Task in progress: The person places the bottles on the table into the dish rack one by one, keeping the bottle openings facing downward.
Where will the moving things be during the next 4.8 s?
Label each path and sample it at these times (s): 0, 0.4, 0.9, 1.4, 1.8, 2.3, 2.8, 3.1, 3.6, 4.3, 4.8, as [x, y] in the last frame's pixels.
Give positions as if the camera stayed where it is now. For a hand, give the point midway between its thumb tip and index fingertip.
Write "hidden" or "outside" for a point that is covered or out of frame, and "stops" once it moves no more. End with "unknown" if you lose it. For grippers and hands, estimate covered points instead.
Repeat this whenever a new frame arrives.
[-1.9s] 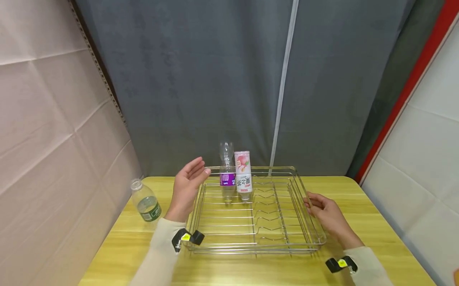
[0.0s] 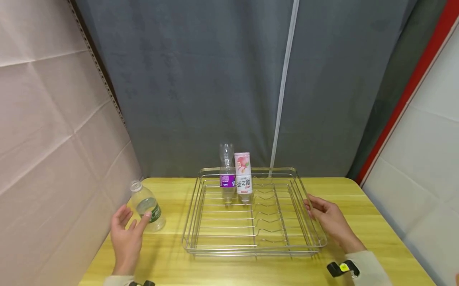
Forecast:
clear plastic bottle with green label: [148, 208] [148, 208] [148, 206] [150, 205] [151, 201] [159, 198] [176, 197] [195, 198] [222, 206] [244, 223] [247, 223]
left hand: [134, 210] [141, 210] [142, 209] [144, 207] [147, 203] [155, 200] [174, 200] [192, 202] [216, 211] [240, 227] [244, 228]
right hand: [310, 202] [309, 203] [309, 202] [310, 202] [311, 202] [315, 196] [311, 189] [298, 187] [276, 193] [254, 220] [254, 221]

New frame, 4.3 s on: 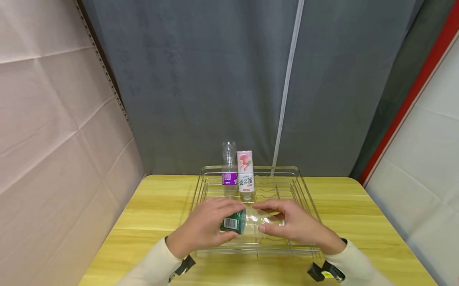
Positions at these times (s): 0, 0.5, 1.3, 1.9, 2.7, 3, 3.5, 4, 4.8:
clear plastic bottle with green label: [246, 221] [249, 221] [251, 206] [245, 192] [223, 186] [212, 178] [202, 169] [203, 164] [213, 168]
left hand: [242, 224] [245, 225] [222, 187] [233, 189] [216, 182] [206, 176] [196, 167] [197, 160] [208, 163]
right hand: [256, 218] [256, 219] [267, 207] [261, 202] [276, 197] [294, 192] [312, 193] [318, 195] [316, 204]

